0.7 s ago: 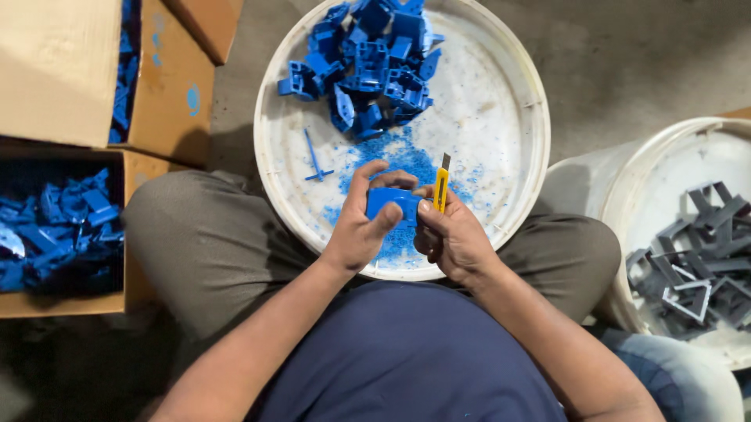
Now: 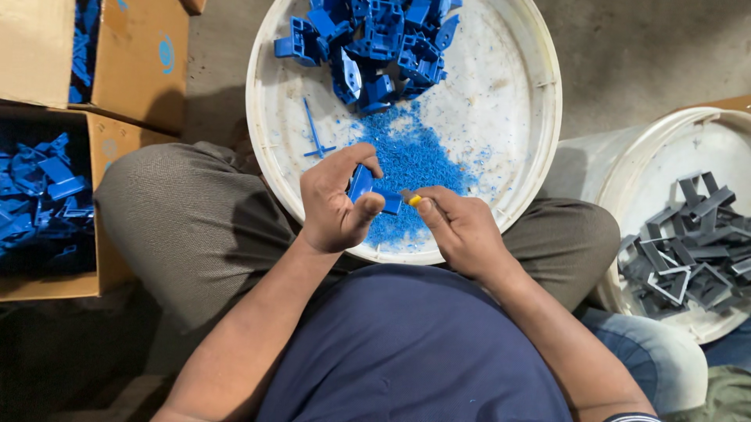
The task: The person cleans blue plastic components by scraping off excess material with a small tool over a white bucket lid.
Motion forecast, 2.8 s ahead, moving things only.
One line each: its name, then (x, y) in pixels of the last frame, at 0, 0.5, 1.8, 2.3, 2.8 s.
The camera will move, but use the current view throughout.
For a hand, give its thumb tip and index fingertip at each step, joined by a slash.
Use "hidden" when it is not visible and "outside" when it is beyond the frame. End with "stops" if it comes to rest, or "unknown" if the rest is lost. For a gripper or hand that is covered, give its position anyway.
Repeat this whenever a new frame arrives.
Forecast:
blue plastic component: (371, 192) (374, 196) (383, 222) (382, 223) (385, 217)
yellow utility knife: (413, 199) (391, 235) (420, 218) (418, 222) (429, 212)
left hand: (381, 199)/(377, 156) (396, 208)/(375, 160) (378, 151)/(393, 184) (377, 152)/(391, 182) (383, 152)/(385, 182)
right hand: (420, 204)/(411, 197) (399, 235)/(397, 235) (392, 232)/(427, 227) (394, 228)/(428, 234) (402, 226)/(406, 208)

